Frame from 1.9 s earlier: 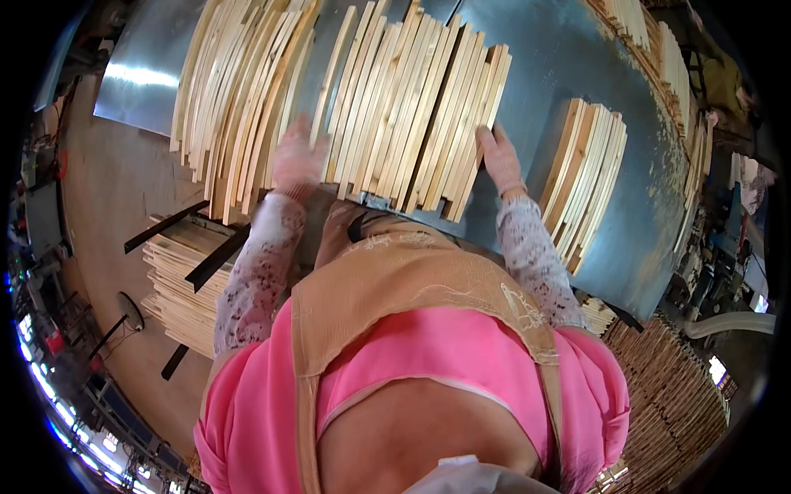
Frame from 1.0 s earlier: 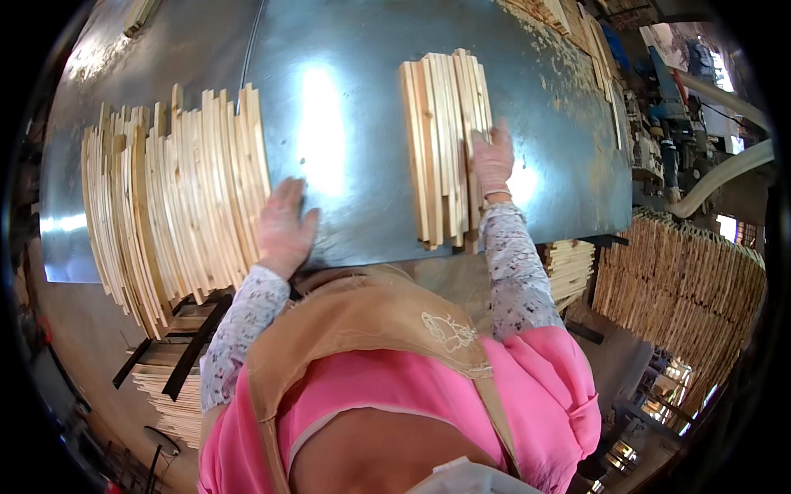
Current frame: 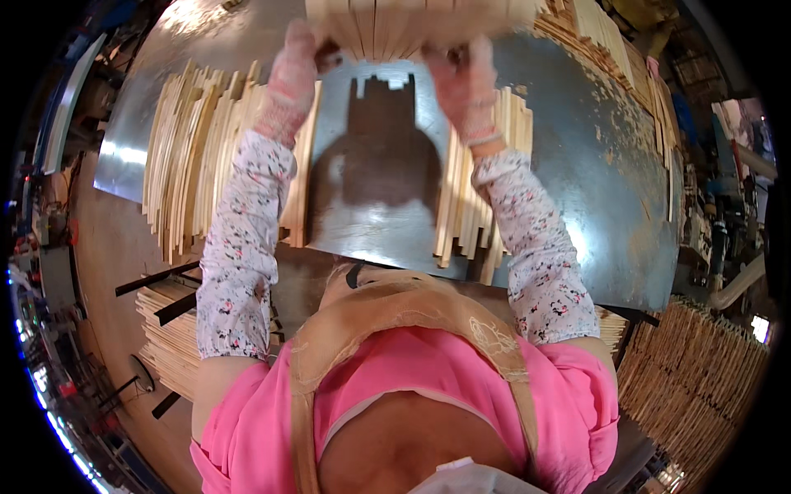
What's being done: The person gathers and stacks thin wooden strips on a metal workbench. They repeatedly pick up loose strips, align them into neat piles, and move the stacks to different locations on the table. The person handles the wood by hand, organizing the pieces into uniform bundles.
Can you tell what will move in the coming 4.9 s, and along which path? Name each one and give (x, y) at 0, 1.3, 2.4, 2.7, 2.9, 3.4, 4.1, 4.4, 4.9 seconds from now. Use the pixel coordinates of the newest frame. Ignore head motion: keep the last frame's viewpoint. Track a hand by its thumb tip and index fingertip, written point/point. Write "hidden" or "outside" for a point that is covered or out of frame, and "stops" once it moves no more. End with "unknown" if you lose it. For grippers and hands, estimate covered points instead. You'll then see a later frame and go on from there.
bundle of pale and reddish wooden strips: (402, 22) (342, 156) (326, 154) (334, 165) (332, 159) (315, 160) stops
bundle of light wooden strips: (482, 185) (482, 185) (482, 185) (482, 185) (482, 185) (482, 185) (475, 175) (476, 174) (469, 176)
single tan wooden strip: hidden hidden (286, 97) (193, 161) hidden hidden hidden hidden hidden
left hand: (300, 36)/(320, 27) (352, 206)/(327, 186) (296, 147)/(286, 137) (203, 192)/(189, 180) (247, 180)/(225, 160) (262, 173)/(255, 172) (310, 178)/(299, 155) (433, 166)/(424, 159) (442, 147)/(421, 130)
right hand: (425, 54)/(450, 33) (353, 58)/(358, 56) (339, 69)/(345, 64) (328, 119)/(334, 105) (327, 127)/(333, 111) (410, 188)/(392, 173) (521, 169)/(536, 172) (511, 168)/(513, 164) (501, 146)/(509, 147)

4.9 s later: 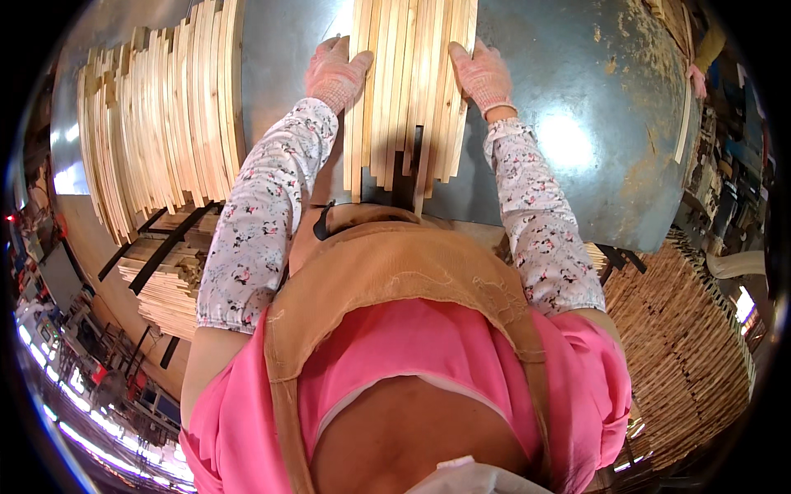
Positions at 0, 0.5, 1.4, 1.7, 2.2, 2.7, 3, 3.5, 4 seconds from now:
bundle of light wooden strips: (405, 86) (325, 51) (315, 106) (282, 136) (302, 119) (300, 110) (302, 99) (297, 110) (298, 103)
single pale wooden strip: hidden hidden (401, 94) (406, 84) (129, 128) hidden hidden hidden hidden
single tan wooden strip: hidden hidden hidden hidden hidden hidden hidden (271, 14) (117, 132)
left hand: (364, 54)/(339, 36) outside (275, 117)/(271, 98) (272, 121)/(263, 94) (143, 168)/(137, 170) (133, 179)/(112, 177) (154, 162)/(126, 156) (249, 80)/(254, 87) (133, 156)/(120, 173)
right hand: (454, 45)/(472, 46) outside (396, 117)/(403, 101) (408, 89)/(410, 81) (353, 76)/(365, 60) (302, 36)/(305, 4) (289, 21)/outside outside (318, 17)/(326, 0)

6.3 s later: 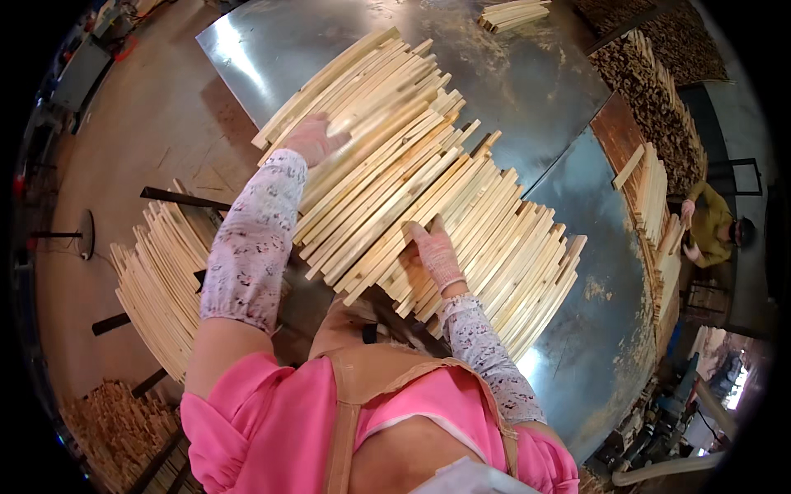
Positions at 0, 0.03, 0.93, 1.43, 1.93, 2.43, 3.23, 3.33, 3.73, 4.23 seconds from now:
large bundle of long wooden strips: (371, 167) (370, 176) (308, 190) (140, 250) (147, 277) (156, 277) (161, 277) (162, 270) (182, 253) (186, 256)
left hand: (350, 142)/(330, 117) (349, 142)/(333, 118) (295, 184)/(273, 141) (144, 275)/(124, 259) (166, 301)/(150, 292) (156, 299)/(160, 306) (195, 280)/(184, 277) (194, 283)/(186, 280) (246, 236)/(241, 235) (259, 220)/(250, 220)
right hand: (413, 229)/(426, 222) (411, 225)/(428, 218) (382, 207)/(392, 176) (188, 226)/(181, 191) (195, 265)/(197, 232) (181, 283)/(182, 251) (189, 263)/(198, 237) (200, 251)/(206, 221) (237, 225)/(243, 190) (248, 208)/(263, 190)

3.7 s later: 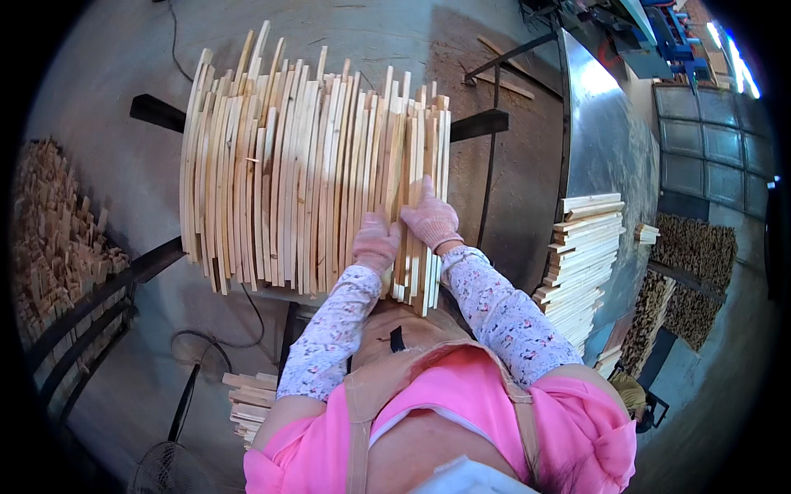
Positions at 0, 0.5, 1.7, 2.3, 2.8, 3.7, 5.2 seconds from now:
large bundle of long wooden strips: (315, 179) (315, 183) (314, 177) (313, 179) (313, 178) (298, 180) (382, 185)
left hand: (395, 221)/(378, 208) (430, 226)/(406, 206) (209, 168)/(181, 176) (219, 169)/(186, 169) (229, 180)/(191, 174) (230, 193)/(197, 167) (353, 167)/(328, 129)
right hand: (406, 210)/(433, 178) (431, 204)/(446, 195) (436, 206)/(464, 189) (433, 203)/(461, 185) (429, 203)/(459, 188) (266, 108)/(256, 95) (510, 369)/(514, 353)

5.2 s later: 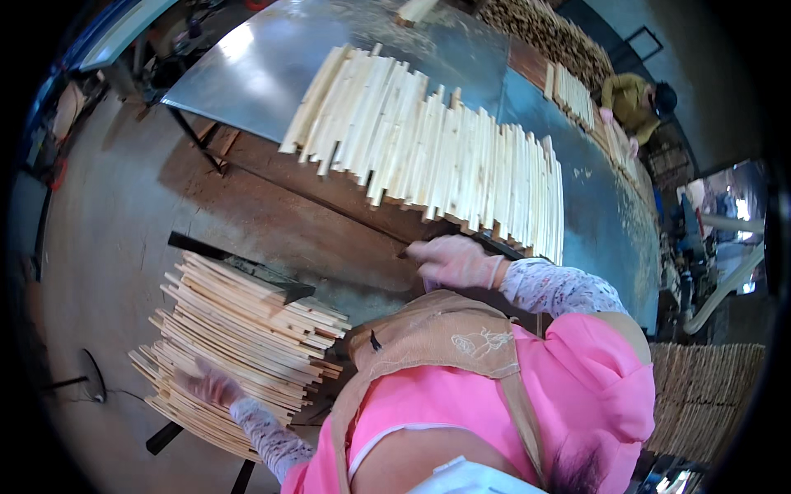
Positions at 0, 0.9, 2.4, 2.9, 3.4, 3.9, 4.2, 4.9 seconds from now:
bundle of light wooden strips: (519, 191) (492, 171) (442, 163) (433, 152) (435, 158) (454, 123) (437, 158) (438, 163)
wide batch of pale wooden strips: (365, 123) (365, 114) (332, 49) (365, 61) stops
single yellowish wooden strip: hidden hidden hidden hidden hidden (465, 120) (532, 171) (532, 169)
left hand: (196, 354)/(176, 356) (355, 177)/(330, 205) (330, 163)/(299, 152) (357, 198)/(351, 195) (370, 172)/(360, 171) (405, 145)/(424, 121) (381, 145)/(359, 132) (404, 148)/(377, 133)
right hand: (423, 271)/(413, 255) (516, 199)/(517, 206) (483, 188)/(486, 198) (487, 182)/(489, 185) (488, 178)/(493, 182) (469, 135)/(460, 115) (522, 175)/(533, 172) (490, 183)/(491, 179)

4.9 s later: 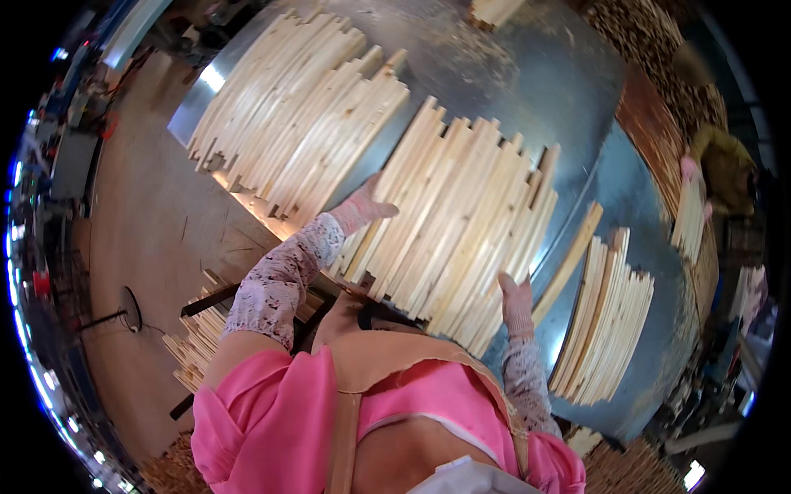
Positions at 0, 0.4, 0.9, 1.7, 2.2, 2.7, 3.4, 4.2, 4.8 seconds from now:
bundle of light wooden strips: (451, 222) (420, 163) (291, 112) (279, 106) (297, 108) stops
single yellowish wooden strip: (569, 263) (569, 263) (569, 263) (569, 263) (569, 263) (592, 309) (644, 419) stops
bundle of uneven pale wooden strips: (603, 321) (603, 321) (603, 321) (603, 321) (603, 321) (603, 321) (586, 311) (552, 290) (435, 243)
left hand: (398, 212)/(379, 171) (350, 152)/(348, 109) (234, 95)/(233, 82) (218, 79)/(218, 69) (238, 64)/(225, 43) (458, 251)/(465, 218) (568, 347)/(571, 310) (522, 281)/(508, 251) (405, 243)/(386, 218)
right hand: (502, 274)/(513, 258) (481, 238)/(497, 223) (332, 154)/(371, 128) (279, 163)/(324, 148) (335, 177)/(366, 153) (546, 328)/(562, 319) (617, 376)/(613, 377) (580, 324)/(586, 319) (488, 301)/(497, 284)

